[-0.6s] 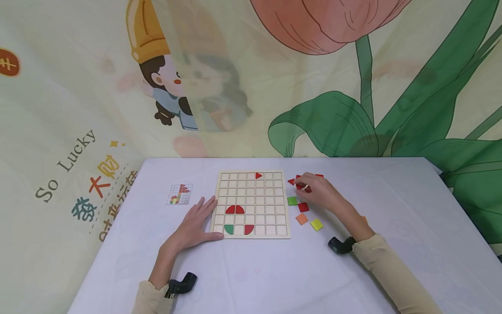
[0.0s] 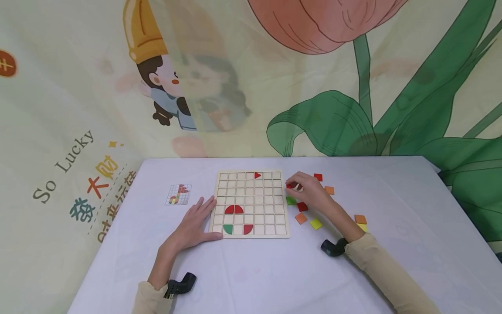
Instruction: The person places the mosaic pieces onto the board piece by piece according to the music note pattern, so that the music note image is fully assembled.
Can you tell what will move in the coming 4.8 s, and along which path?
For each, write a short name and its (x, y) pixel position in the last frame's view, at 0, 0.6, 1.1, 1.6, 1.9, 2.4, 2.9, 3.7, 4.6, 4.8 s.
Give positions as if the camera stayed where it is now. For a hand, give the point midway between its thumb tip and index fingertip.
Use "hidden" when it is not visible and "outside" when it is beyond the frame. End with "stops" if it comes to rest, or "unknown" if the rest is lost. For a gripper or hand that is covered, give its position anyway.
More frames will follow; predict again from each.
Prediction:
red triangle tile: (290, 186) (265, 180) stops
right hand: (284, 189) (259, 185) (265, 184) (264, 185) (278, 169) (302, 165) (291, 173) (287, 183) stops

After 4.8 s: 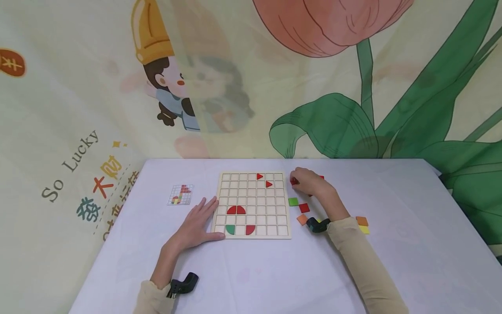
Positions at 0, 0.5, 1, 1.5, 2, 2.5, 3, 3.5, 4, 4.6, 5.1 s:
red triangle tile: (294, 181) (280, 187) (279, 190) stops
right hand: (291, 187) (277, 192) (275, 195) (274, 194) (277, 196) (274, 195) (296, 178) (319, 172) (318, 177) (319, 180) (318, 182)

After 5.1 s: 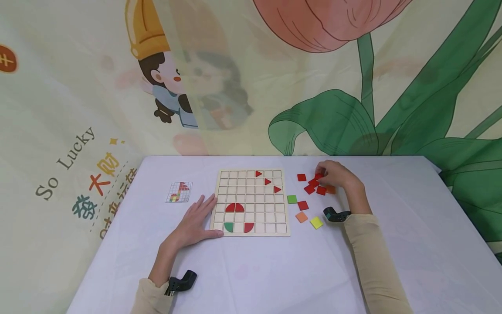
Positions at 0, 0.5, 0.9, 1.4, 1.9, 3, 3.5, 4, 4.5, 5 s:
red square tile: (318, 175) (312, 163) (297, 163) (261, 174) (251, 175) stops
right hand: (317, 180) (311, 166) (295, 165) (261, 176) (249, 174) (238, 165) (298, 157) (310, 166) (300, 178) (299, 180)

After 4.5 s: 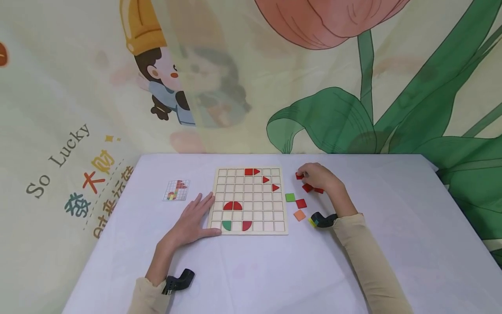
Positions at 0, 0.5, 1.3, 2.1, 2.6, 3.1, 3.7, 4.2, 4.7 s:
red square tile: (299, 175) (298, 175) (250, 170) (248, 180) stops
right hand: (298, 177) (297, 178) (248, 174) (246, 183) (246, 183) (260, 164) (292, 171) (311, 176) (310, 182)

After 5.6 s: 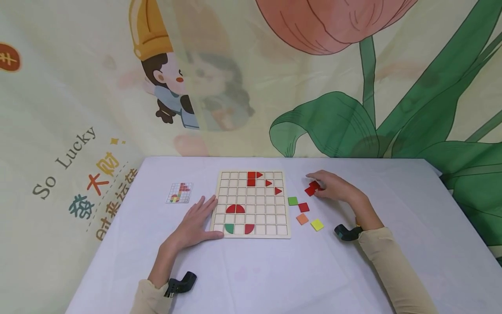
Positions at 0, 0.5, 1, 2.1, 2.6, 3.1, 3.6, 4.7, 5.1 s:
red square tile: (315, 185) (315, 185) (307, 179) (260, 180) stops
right hand: (310, 187) (312, 189) (303, 182) (255, 184) (257, 186) (255, 187) (258, 181) (305, 188) (321, 188)

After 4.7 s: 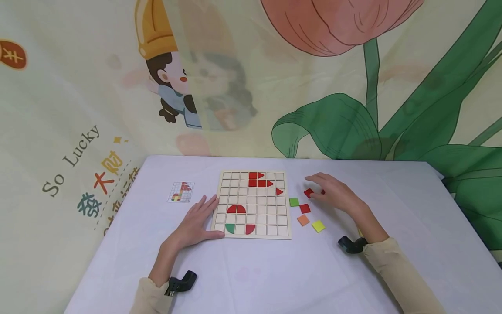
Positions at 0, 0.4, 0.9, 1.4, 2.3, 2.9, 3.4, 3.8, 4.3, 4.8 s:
red square tile: (324, 192) (327, 191) (328, 192) (326, 191) (255, 186) (253, 191) stops
right hand: (307, 189) (323, 189) (324, 196) (323, 194) (250, 190) (251, 194) (252, 196) (252, 197) (265, 183) (308, 187)

